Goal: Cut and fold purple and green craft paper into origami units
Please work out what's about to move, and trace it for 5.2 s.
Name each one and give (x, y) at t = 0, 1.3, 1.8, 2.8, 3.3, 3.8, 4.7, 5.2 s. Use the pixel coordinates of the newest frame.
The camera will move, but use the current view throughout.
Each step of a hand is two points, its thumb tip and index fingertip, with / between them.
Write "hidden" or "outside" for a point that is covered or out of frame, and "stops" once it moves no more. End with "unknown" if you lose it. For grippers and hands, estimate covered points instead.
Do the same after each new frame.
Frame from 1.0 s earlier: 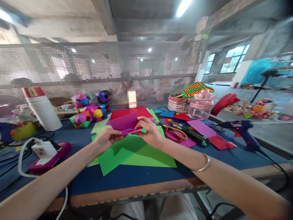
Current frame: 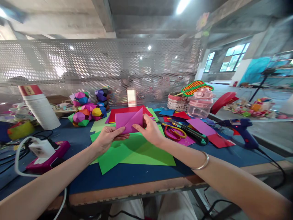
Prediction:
left hand: (128, 128)/(127, 132) (130, 133)/(129, 132) (130, 136)/(128, 135) (128, 134)/(125, 136) (127, 133)/(121, 137) (126, 132)/(119, 136) (125, 130)/(117, 134) (124, 129)/(117, 133)
right hand: (133, 125)/(141, 124) (128, 130)/(134, 132) (129, 135)/(130, 130) (130, 132)/(137, 127) (131, 130)/(135, 125) (132, 129)/(136, 125) (134, 127)/(136, 125) (136, 127)/(140, 127)

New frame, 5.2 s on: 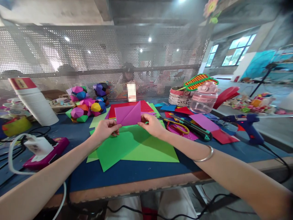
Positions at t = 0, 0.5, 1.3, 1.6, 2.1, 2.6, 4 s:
purple paper with diagonal fold: (128, 115) (129, 116) (131, 113) (129, 117) (124, 134) (125, 121) (127, 122)
left hand: (126, 126)/(118, 130) (126, 127)/(118, 130) (123, 124)/(119, 122) (121, 124)/(121, 121) (126, 130)/(129, 119) (127, 129)/(126, 130) (122, 122)/(120, 120)
right hand: (138, 124)/(141, 123) (137, 125)/(139, 122) (139, 123)/(140, 121) (141, 121)/(140, 123) (136, 129)/(132, 123) (140, 113)/(136, 121) (136, 125)/(136, 121)

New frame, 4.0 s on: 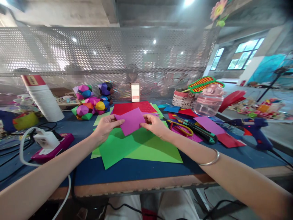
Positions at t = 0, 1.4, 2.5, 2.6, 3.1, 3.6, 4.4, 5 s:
purple paper with diagonal fold: (131, 121) (130, 122) (134, 136) (133, 137) (135, 146) (132, 155) (138, 161) (138, 165)
black and green utility knife: (201, 131) (201, 131) (194, 127) (194, 128) (189, 166) (181, 198) (182, 213) outside
left hand: (126, 121)/(124, 118) (126, 122)/(124, 119) (134, 134)/(134, 126) (132, 134)/(134, 125) (134, 141)/(138, 134) (135, 142)/(134, 143) (140, 159)/(154, 155) (143, 165)/(155, 155)
right hand: (139, 124)/(140, 121) (135, 124)/(139, 125) (198, 133)/(196, 125) (200, 133)/(196, 123) (199, 175)/(184, 154) (190, 213)/(172, 178) outside/(167, 183) outside/(161, 185)

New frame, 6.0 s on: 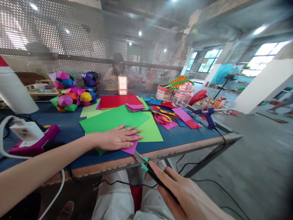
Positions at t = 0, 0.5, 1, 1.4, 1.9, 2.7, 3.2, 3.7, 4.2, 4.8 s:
purple paper with diagonal fold: (130, 147) (130, 147) (130, 148) (135, 144) (139, 142) hidden hidden (138, 142) (138, 142) (141, 150)
black and green utility knife: (156, 175) (155, 175) (154, 176) (164, 164) (170, 163) (169, 168) (169, 170) (171, 165) (171, 164) (176, 162)
right hand: (165, 188)/(150, 164) (163, 188)/(148, 163) (161, 190)/(149, 163) (171, 170)/(156, 152) (174, 167)/(161, 149) (172, 174)/(160, 153) (173, 177)/(160, 155) (174, 169)/(161, 150) (175, 169)/(161, 150) (180, 167)/(166, 149)

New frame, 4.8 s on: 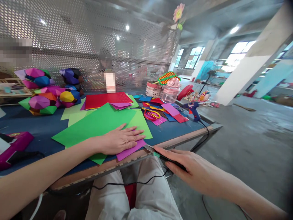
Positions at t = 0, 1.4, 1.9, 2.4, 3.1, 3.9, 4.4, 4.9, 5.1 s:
purple paper with diagonal fold: (130, 149) (131, 149) (131, 149) (131, 149) (131, 149) (130, 147) (126, 142) (125, 143) (119, 136)
purple paper square: hidden hidden hidden hidden hidden hidden (124, 135) (125, 133) (128, 126)
black and green utility knife: (165, 157) (157, 163) (153, 168) (150, 171) (147, 175) (167, 142) (161, 112) (168, 113) (168, 113)
left hand: (137, 144)/(146, 136) (137, 145)/(146, 137) (137, 145)/(146, 138) (137, 145)/(146, 137) (136, 145)/(146, 137) (136, 143)/(144, 133) (123, 121)/(123, 122) (123, 127)/(121, 119) (123, 135)/(121, 121)
right hand: (168, 162)/(155, 145) (164, 171)/(148, 153) (161, 175)/(145, 155) (159, 180)/(142, 159) (157, 183)/(139, 164) (173, 150)/(160, 132) (155, 114)/(153, 109) (127, 135)/(126, 125) (129, 120)/(131, 119)

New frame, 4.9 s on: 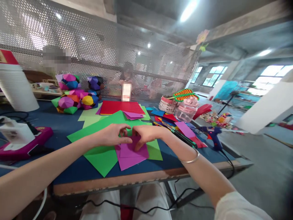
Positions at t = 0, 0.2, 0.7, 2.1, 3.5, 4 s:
purple paper with diagonal fold: (132, 159) (127, 149) (131, 147) (126, 130) (124, 128) (122, 126)
purple paper square: (133, 147) (138, 140) (145, 115) (135, 114) stops
red and yellow scissors: (161, 125) (161, 125) (161, 125) (161, 125) (152, 120) (141, 122)
left hand: (133, 140)/(132, 131) (132, 150)/(131, 133) (131, 153)/(130, 141) (132, 127)/(128, 127) (128, 123)/(125, 120) (124, 118)/(123, 118)
right hand: (135, 150)/(135, 138) (139, 133)/(142, 133) (151, 111)/(150, 113) (130, 124)/(133, 124) (150, 121)/(147, 117) (136, 127)/(138, 120)

